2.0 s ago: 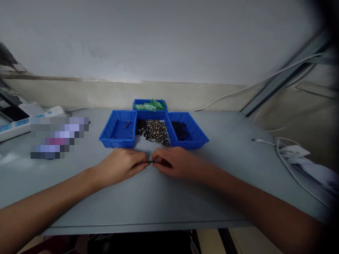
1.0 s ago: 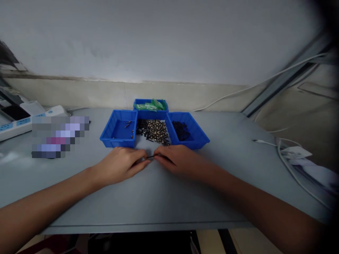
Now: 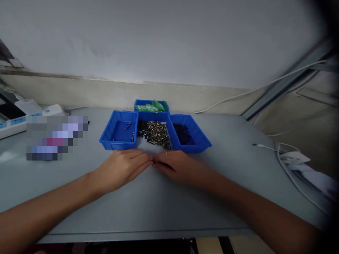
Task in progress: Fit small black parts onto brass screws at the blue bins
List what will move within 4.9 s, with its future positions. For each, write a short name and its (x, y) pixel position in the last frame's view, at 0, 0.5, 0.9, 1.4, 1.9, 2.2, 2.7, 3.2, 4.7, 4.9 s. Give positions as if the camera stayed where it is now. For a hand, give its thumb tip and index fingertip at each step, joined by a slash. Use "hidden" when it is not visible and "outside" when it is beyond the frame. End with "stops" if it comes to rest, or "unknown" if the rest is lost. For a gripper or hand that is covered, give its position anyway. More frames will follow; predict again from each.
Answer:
left hand: (150, 166)/(150, 166) (149, 166)/(146, 169) (147, 163)/(142, 168) (146, 161)/(144, 164) (150, 163)/(154, 156) (155, 156)/(156, 144) (148, 156)/(150, 155) (144, 165)/(144, 166) (148, 170)/(145, 172) (148, 169)/(146, 170)
right hand: (156, 166)/(155, 169) (158, 166)/(156, 164) (159, 161)/(160, 163) (167, 166)/(153, 167) (185, 133)/(179, 128) (182, 136)/(174, 132) (181, 136)/(174, 133) (170, 176)/(164, 176) (158, 171)/(160, 172) (158, 171)/(160, 172)

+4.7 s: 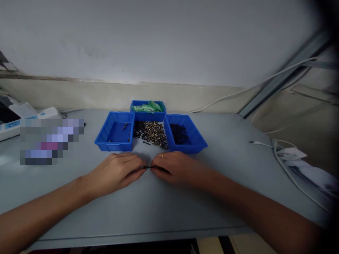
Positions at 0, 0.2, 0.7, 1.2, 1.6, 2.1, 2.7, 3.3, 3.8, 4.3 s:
left hand: (144, 170)/(142, 172) (144, 170)/(142, 171) (144, 170)/(140, 172) (144, 171)/(141, 173) (144, 171)/(140, 174) (143, 171)/(139, 174) (143, 171)/(139, 174) (143, 171)/(138, 175) (144, 170)/(143, 170) (147, 178)/(146, 177)

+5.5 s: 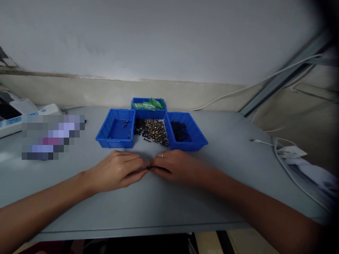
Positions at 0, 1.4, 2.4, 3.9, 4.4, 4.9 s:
left hand: (146, 172)/(143, 172) (145, 172)/(142, 172) (145, 169)/(144, 168) (143, 169)/(139, 169) (142, 169)/(138, 171) (141, 167)/(140, 169)

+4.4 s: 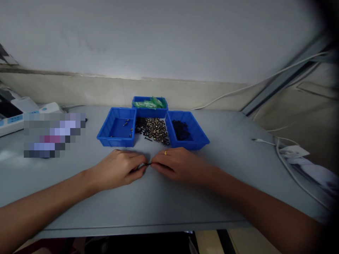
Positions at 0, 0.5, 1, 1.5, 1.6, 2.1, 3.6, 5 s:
left hand: (144, 168)/(140, 170) (143, 165)/(142, 167) (145, 168)/(147, 167) (144, 168)/(145, 169) (145, 167)/(144, 169) (144, 166)/(141, 169) (145, 163)/(141, 166) (146, 169)/(141, 172)
right hand: (155, 167)/(156, 168) (155, 166)/(157, 168) (154, 167)/(156, 170) (153, 168)/(154, 167) (153, 167)/(153, 166) (154, 166)/(154, 166) (155, 164)/(153, 161) (152, 169)/(151, 167)

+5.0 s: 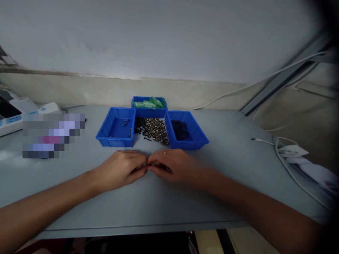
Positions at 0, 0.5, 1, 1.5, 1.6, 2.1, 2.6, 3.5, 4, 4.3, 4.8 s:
small black pin: (148, 165) (149, 157) (149, 161) (149, 155) (147, 155) hidden hidden hidden hidden hidden hidden
brass-tipped black screw: (148, 139) (148, 139) (148, 139) (148, 139) (148, 139) (148, 139) (147, 139) (146, 144) (146, 144) (141, 156) (142, 159)
left hand: (145, 169)/(141, 172) (143, 161)/(141, 164) (146, 163)/(144, 165) (141, 159)/(140, 164) (140, 159)/(139, 164) (139, 160)/(140, 158) (137, 158)/(134, 161) (138, 158)/(135, 161) (138, 158)/(136, 161) (138, 158)/(139, 155) (138, 162)/(135, 164)
right hand: (151, 169)/(150, 167) (155, 160)/(156, 162) (154, 162)/(155, 165) (167, 157)/(149, 153) (169, 159)/(149, 158) (184, 128)/(175, 122) (152, 155)/(148, 151) (150, 155)/(146, 151) (149, 154)/(146, 149) (150, 162)/(143, 161) (151, 163)/(147, 164)

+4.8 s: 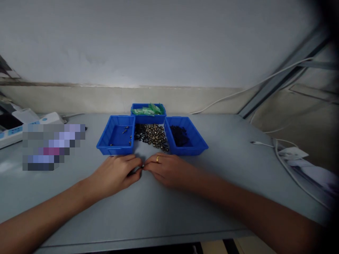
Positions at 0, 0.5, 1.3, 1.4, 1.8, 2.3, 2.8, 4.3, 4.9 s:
left hand: (139, 171)/(136, 172) (140, 170)/(138, 169) (144, 175)/(147, 175) (143, 176)/(147, 178) (140, 171)/(142, 170) (142, 170)/(142, 169) (143, 171)/(146, 168) (141, 169)/(141, 169) (142, 168)/(140, 169)
right hand: (152, 171)/(147, 172) (150, 170)/(147, 168) (149, 171)/(148, 166) (150, 169)/(147, 165) (151, 170)/(152, 170) (153, 170)/(153, 171) (152, 170)/(153, 172) (150, 171)/(154, 169) (152, 167)/(155, 167)

